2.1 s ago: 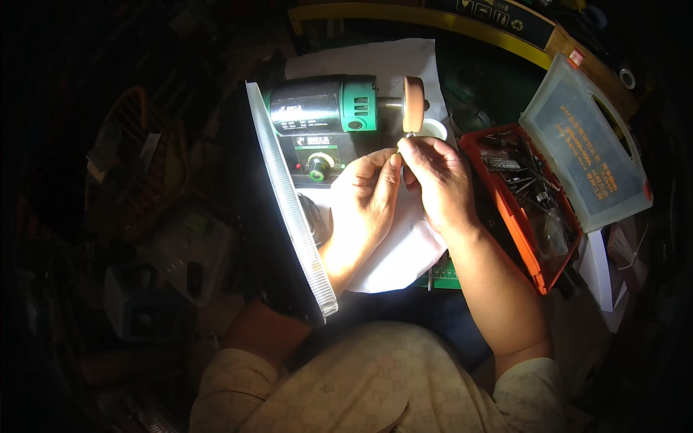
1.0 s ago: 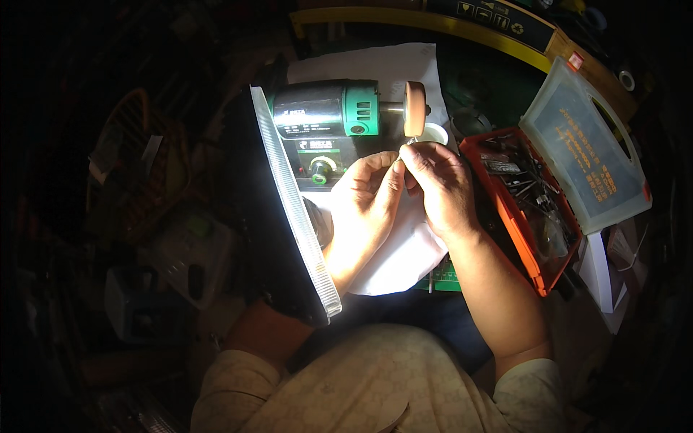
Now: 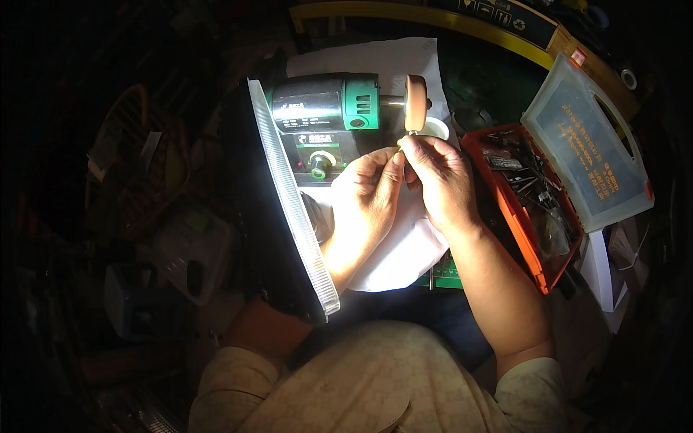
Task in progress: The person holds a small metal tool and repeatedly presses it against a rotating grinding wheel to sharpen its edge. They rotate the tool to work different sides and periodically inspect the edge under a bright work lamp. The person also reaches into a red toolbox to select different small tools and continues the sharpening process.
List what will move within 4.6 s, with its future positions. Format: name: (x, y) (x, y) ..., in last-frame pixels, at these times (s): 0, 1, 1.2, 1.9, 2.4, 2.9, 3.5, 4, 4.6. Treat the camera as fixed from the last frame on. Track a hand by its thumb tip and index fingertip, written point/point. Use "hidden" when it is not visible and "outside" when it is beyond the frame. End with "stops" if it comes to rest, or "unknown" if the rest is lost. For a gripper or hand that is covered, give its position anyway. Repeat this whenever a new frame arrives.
thin silver twist drill bit: (401, 149) (407, 159) (407, 159) (407, 159) (407, 162) (411, 176) (405, 189) (405, 203) (484, 240)
left hand: (402, 161)/(403, 153) (401, 169)/(403, 165) (403, 171)/(404, 164) (403, 173)/(402, 165) (405, 174)/(400, 166) (406, 190)/(404, 182) (396, 201)/(391, 192) (397, 206)/(394, 199) (421, 213)/(426, 194)

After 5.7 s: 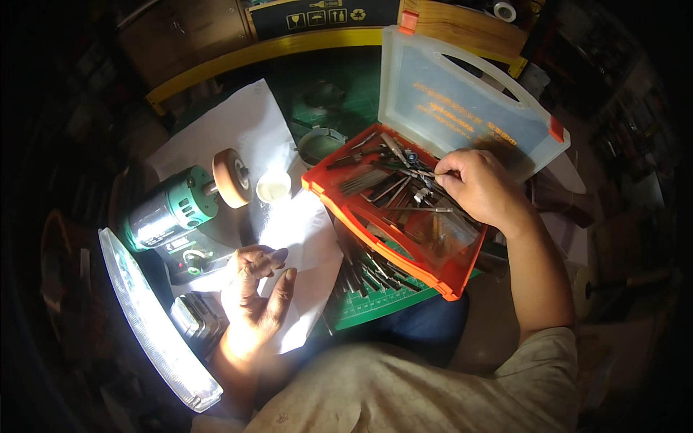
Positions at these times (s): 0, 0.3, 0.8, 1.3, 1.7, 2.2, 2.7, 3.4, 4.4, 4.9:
gold-coloured twist drill bit: (427, 173) (421, 167) (287, 247) (285, 242) (288, 227) (282, 234) (271, 227) (262, 224) stops
left hand: (290, 273)/(281, 257) (290, 268)/(281, 255) (297, 266)/(294, 257) (296, 257)/(287, 255) (295, 252)/(290, 251) (294, 253)/(284, 251) (278, 243)/(270, 235) (267, 242)/(265, 235) (262, 241)/(260, 236) (260, 238)/(255, 232)
right hand: (443, 177)/(445, 171) (442, 164)/(439, 158) (286, 241)/(275, 224) (290, 241)/(266, 213) (291, 228)/(280, 201) (284, 234)/(272, 213) (266, 230)/(270, 221) (257, 212)/(259, 214) (253, 210)/(252, 212) (252, 209)/(251, 213)

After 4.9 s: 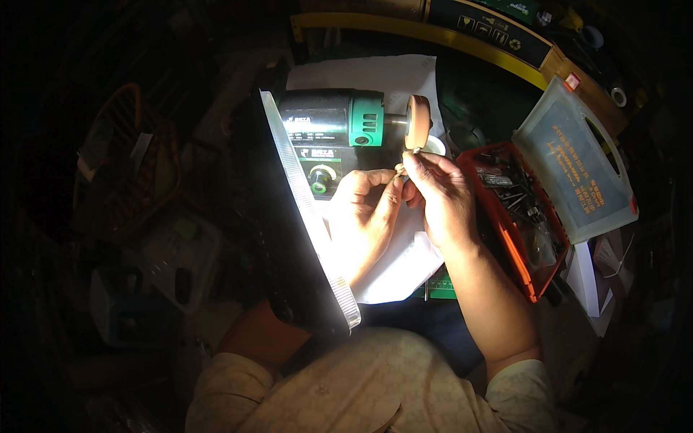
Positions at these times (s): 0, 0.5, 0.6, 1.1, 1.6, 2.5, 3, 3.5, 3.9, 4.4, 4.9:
right hand: (411, 157)/(399, 161) (411, 159)/(399, 163) (412, 157)/(400, 162) (409, 159)/(399, 163) (414, 160)/(400, 160) (404, 177)/(399, 167) (403, 185)/(401, 173) (408, 173)/(403, 164) (411, 161)/(399, 159) stops

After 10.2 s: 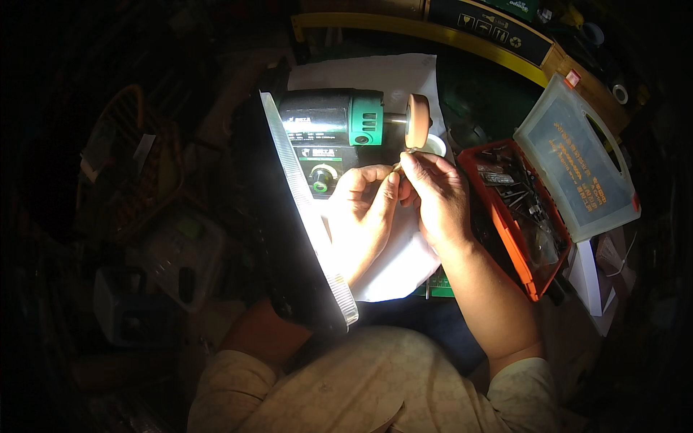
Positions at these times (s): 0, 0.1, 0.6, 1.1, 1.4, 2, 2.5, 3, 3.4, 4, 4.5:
right hand: (407, 157)/(398, 160) (407, 158)/(398, 161) (408, 159)/(399, 162) (406, 162)/(400, 158) (407, 161)/(398, 158) (407, 158)/(397, 161) (409, 160)/(399, 163) (409, 158)/(399, 162) (409, 158)/(398, 164) (409, 164)/(401, 165) (406, 176)/(406, 165)

